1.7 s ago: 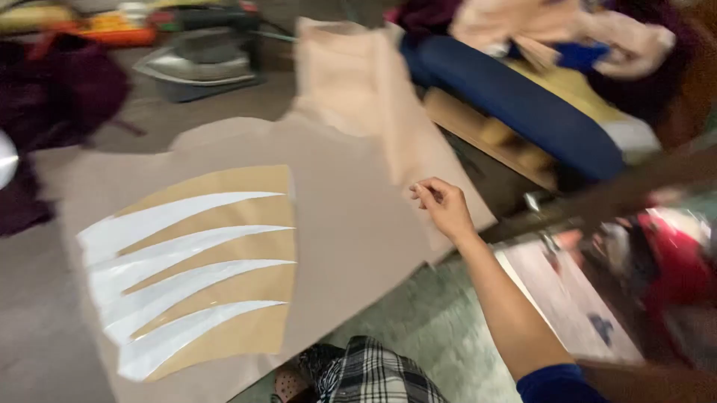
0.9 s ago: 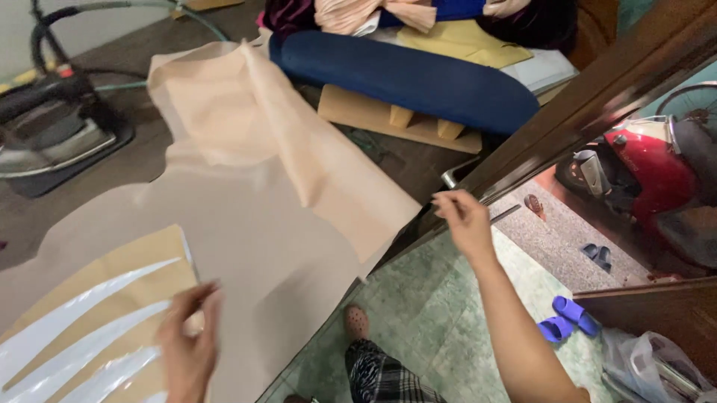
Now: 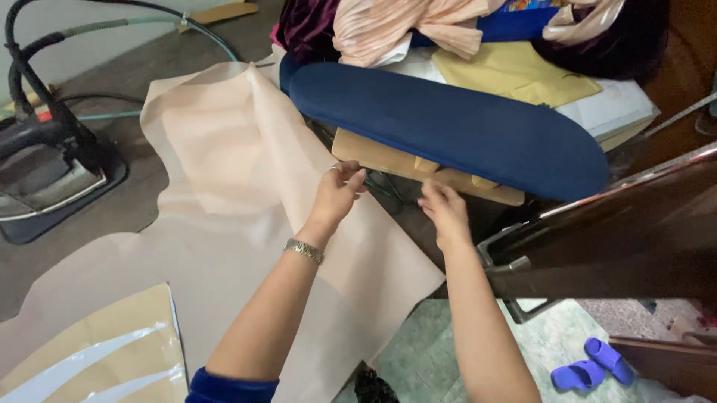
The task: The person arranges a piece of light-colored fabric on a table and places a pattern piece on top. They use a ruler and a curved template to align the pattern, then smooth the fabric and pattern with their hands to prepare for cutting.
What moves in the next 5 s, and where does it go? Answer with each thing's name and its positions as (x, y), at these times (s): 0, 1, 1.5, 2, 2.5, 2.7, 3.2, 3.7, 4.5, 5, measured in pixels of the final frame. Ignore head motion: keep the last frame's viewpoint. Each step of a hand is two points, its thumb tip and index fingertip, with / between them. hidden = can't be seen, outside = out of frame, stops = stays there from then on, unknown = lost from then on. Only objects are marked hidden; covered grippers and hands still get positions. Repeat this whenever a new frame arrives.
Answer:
blue padded sleeve ironing board: (448, 127) (431, 122) stops
left hand: (362, 175)/(359, 168) (393, 197)/(401, 190) (402, 195)/(404, 193) (405, 192)/(407, 193) (398, 193)/(404, 192) (389, 205)/(402, 191) (382, 215)/(403, 193) (382, 215)/(402, 194) (394, 196)/(400, 197) (393, 196)/(401, 198)
right hand: (425, 188)/(429, 186) (451, 121)/(438, 141) (454, 124)/(437, 140) (430, 224)/(424, 219) (408, 259)/(405, 253) (428, 267)/(435, 257) (439, 274)/(440, 266) (448, 280)/(443, 275) stops

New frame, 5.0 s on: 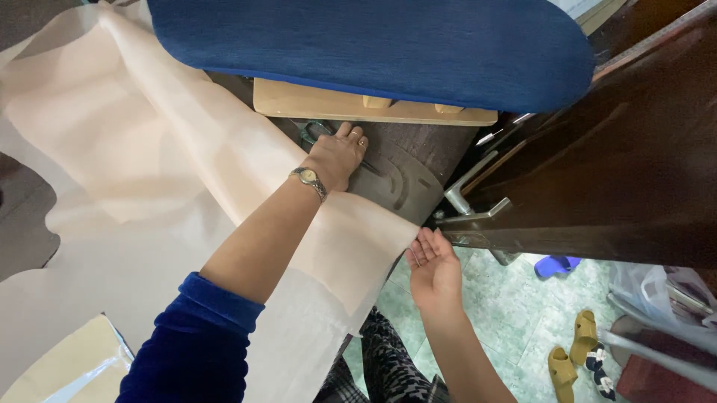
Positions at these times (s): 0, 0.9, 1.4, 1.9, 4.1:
sheer light peach fabric: (151, 266) (151, 269) (151, 267) (145, 270) (200, 257)
transparent curved template ruler: (389, 188) (383, 189) (375, 199) (371, 205) hidden
left hand: (351, 153)/(361, 152) (344, 161)/(358, 155) (337, 178)/(363, 151) (331, 183)/(357, 161) (332, 304)/(342, 269)
right hand: (435, 233)/(425, 229) (425, 231)/(413, 217) (419, 258)/(401, 248) (397, 251)/(396, 237) unknown

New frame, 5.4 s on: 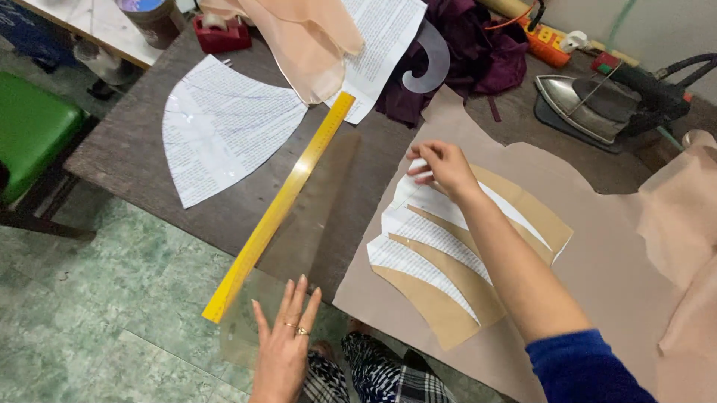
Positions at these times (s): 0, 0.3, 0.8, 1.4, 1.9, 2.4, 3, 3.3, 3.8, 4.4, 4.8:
transparent curved template ruler: (297, 246) (311, 234) (318, 208) (333, 193) (318, 193) (330, 194) (338, 193) stops
long yellow ruler: (280, 204) (280, 204) (280, 204) (280, 204) (284, 197) (263, 176) stops
left hand: (297, 345)/(315, 290) (301, 340)/(325, 291) (286, 307)/(325, 264) (323, 278)/(347, 245) (224, 284)/(225, 249) (269, 273)/(286, 244) (287, 284)/(305, 259) (289, 285)/(306, 259) stops
right hand: (422, 147)/(412, 153) (418, 125)/(409, 129) (405, 99)/(398, 92) (424, 147)/(413, 146) (338, 266)/(335, 257) (330, 288)/(333, 273) (315, 296)/(324, 278) (318, 298)/(326, 278) (317, 299)/(326, 281) stops

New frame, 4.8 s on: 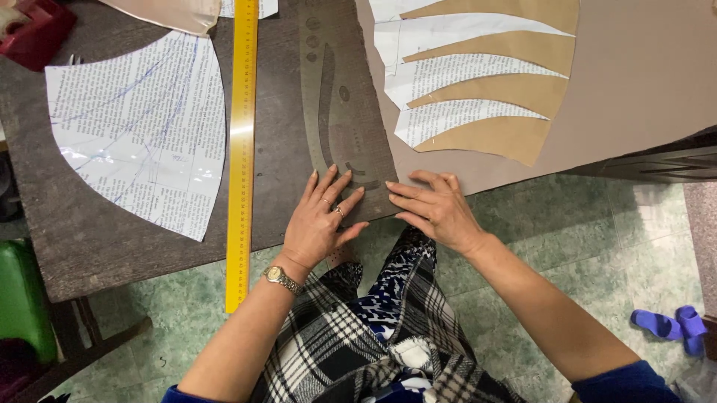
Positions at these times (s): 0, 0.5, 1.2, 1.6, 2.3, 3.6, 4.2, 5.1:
transparent curved template ruler: (341, 101) (341, 101) (342, 98) (343, 94) (346, 97) (346, 92) (339, 84) (339, 84)
right hand: (398, 214)/(390, 198) (385, 217)/(378, 198) (385, 216)/(377, 199) (386, 214)/(378, 197) (387, 214)/(379, 198) (430, 45)/(417, 39) outside outside

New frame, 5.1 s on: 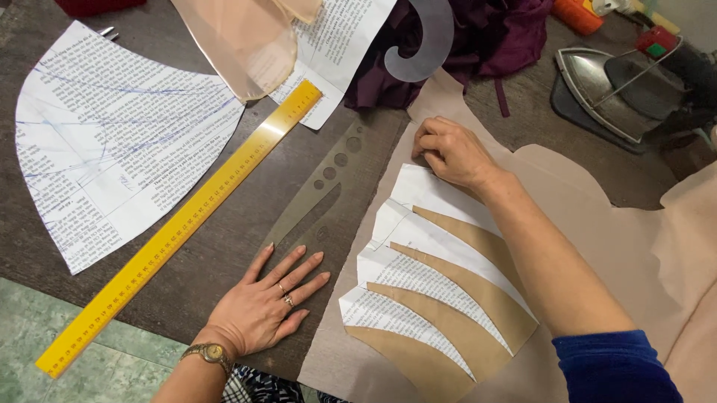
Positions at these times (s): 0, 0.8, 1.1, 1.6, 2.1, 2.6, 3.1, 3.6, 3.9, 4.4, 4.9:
right hand: (432, 150)/(416, 156) (474, 91)/(469, 77) (455, 94)/(451, 85) (454, 84)/(444, 80) (457, 94)/(446, 69) (430, 159)/(407, 166) (433, 156)/(409, 163) (432, 150)/(409, 159) (435, 145)/(411, 152) (416, 162)/(399, 167) (408, 164)/(396, 172)

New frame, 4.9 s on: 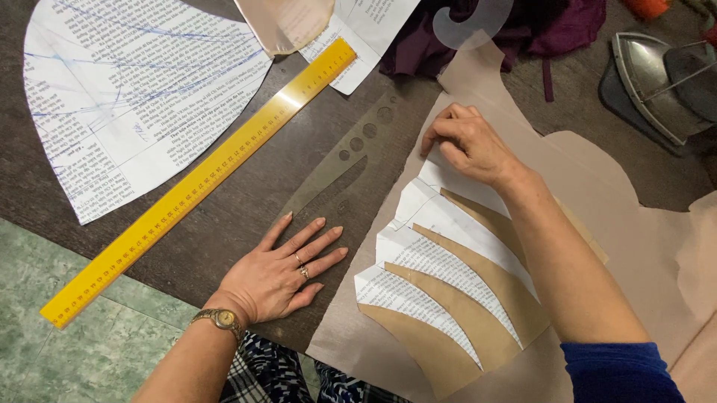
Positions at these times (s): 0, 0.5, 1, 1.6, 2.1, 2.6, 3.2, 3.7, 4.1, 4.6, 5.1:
right hand: (441, 146)/(428, 152) (444, 142)/(427, 146) (439, 148)/(427, 154) (429, 161)/(419, 171) (424, 167)/(412, 177) (424, 166)/(412, 177) (423, 171)/(410, 180) (409, 190)/(400, 202) (408, 189)/(397, 202) (409, 191)/(393, 204) (425, 238)/(417, 211)

